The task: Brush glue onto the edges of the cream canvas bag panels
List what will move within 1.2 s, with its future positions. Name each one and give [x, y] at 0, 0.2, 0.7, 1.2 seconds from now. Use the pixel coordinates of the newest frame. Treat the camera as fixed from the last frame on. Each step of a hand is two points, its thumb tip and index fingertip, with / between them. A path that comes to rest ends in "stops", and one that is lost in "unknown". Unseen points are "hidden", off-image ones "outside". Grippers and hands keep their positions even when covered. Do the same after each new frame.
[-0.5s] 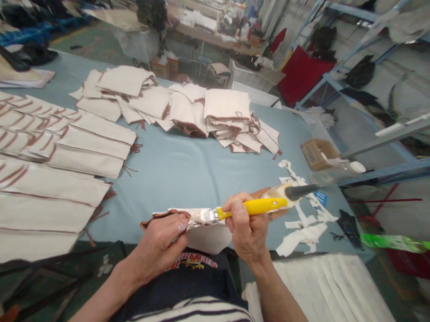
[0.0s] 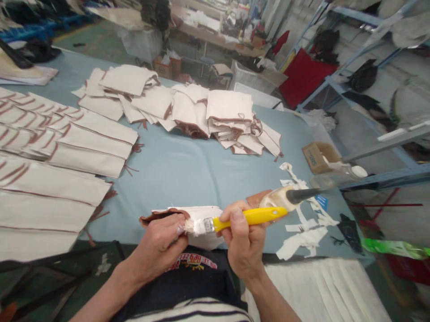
yellow-handled glue brush: [235, 220] [237, 207] [238, 210] [251, 197]
cream canvas bag with brown trim: [195, 227] [197, 228] [191, 223] [182, 210]
left hand: [185, 227]/[190, 242] [184, 225]/[187, 241] [181, 224]/[184, 239] [160, 201]/[165, 206]
right hand: [233, 205]/[218, 218] [236, 200]/[222, 213] [235, 198]/[223, 214] [247, 186]/[244, 197]

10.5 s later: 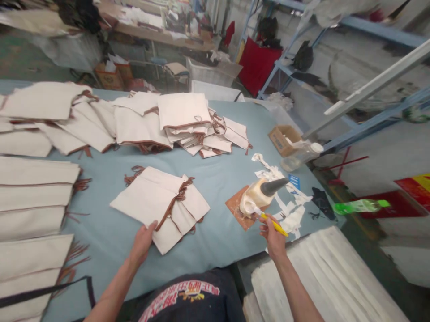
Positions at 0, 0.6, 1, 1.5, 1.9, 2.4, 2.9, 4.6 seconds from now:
yellow-handled glue brush: [269, 219] [271, 235] [264, 241] [239, 220] [226, 218] [178, 226] [187, 213] [191, 265]
cream canvas bag with brown trim: [149, 197] [159, 202] [155, 202] [138, 218] [128, 222] [140, 246] [146, 241] hidden
cream canvas bag with brown trim: [183, 217] [190, 208] stops
left hand: [158, 222]/[161, 225] [192, 218]/[191, 221] [184, 192]/[181, 188] [159, 192]/[157, 198] [88, 189]/[103, 193] [125, 213]/[131, 219] [126, 243]/[124, 242] unknown
right hand: [267, 217]/[263, 215] [272, 232]/[270, 231] [266, 236]/[262, 236] [242, 215]/[236, 215] [217, 214]/[212, 213] [158, 234]/[162, 227] [176, 217]/[177, 220] [188, 263]/[179, 257]

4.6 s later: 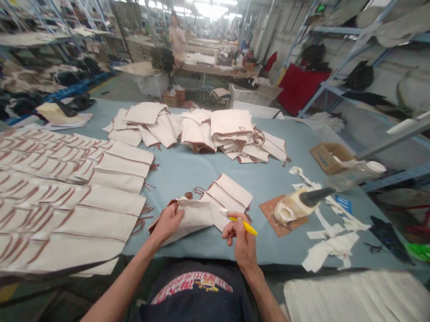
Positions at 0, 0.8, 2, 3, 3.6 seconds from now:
yellow-handled glue brush: [239, 222] [252, 225] [249, 218] [265, 216] [251, 219]
cream canvas bag with brown trim: hidden [217, 251] [217, 247] [196, 228] [203, 212]
right hand: [239, 217]/[228, 217] [264, 213]/[242, 223] [242, 213]/[231, 216] [272, 203]/[261, 215] [251, 206]/[245, 222]

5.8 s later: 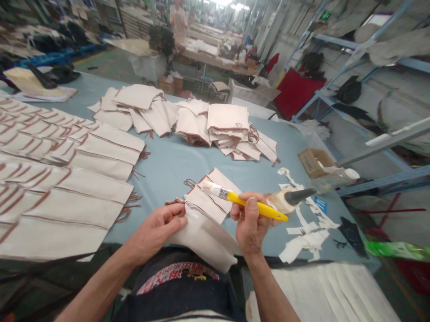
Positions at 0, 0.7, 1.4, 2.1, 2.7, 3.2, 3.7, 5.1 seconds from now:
yellow-handled glue brush: [243, 201] [238, 196] [233, 191] [244, 203] [245, 206] [233, 214] [230, 204] [234, 211]
cream canvas bag with brown trim: [205, 237] [197, 224] [207, 222] [207, 240] [178, 208] [180, 206] [186, 207] [204, 228]
left hand: [191, 219]/[195, 225] [187, 244]/[199, 259] [200, 215]/[201, 219] [198, 214]/[193, 228] [182, 220]/[191, 226] [183, 219]/[194, 220] [186, 218]/[199, 215] [196, 212]/[195, 220]
right hand: [250, 198]/[237, 200] [242, 188]/[231, 190] [231, 187]/[224, 185] [238, 202]/[228, 204] [248, 191]/[240, 204] [234, 197]/[228, 215] [236, 193]/[230, 209] [231, 206]/[222, 210]

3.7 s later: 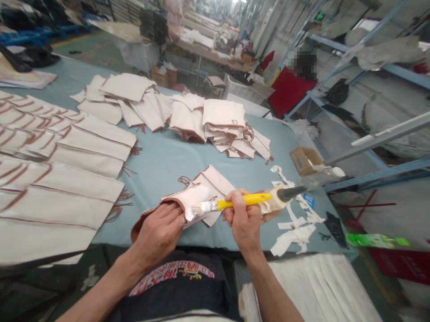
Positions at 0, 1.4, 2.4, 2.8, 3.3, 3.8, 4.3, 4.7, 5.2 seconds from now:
yellow-handled glue brush: [228, 204] [234, 211] [233, 208] [230, 209] [243, 204] [240, 213] [225, 221] [218, 221] [221, 199]
cream canvas bag with brown trim: [183, 206] [202, 228] [179, 209] [181, 211] [186, 212] [197, 207] [197, 190] [191, 192] [196, 200]
left hand: [182, 217]/[196, 214] [194, 212]/[192, 220] [186, 219]/[192, 227] [187, 218]/[191, 230] [192, 203]/[192, 207] [191, 191]/[190, 188] [192, 184]/[190, 175] [187, 182]/[186, 176] [189, 187]/[196, 177]
right hand: [236, 193]/[229, 208] [231, 206]/[221, 209] [239, 192]/[230, 207] [239, 194]/[229, 207] [252, 194]/[243, 203] [245, 209]/[233, 211] [231, 210]/[218, 220] [229, 210]/[217, 219] [214, 205]/[210, 196]

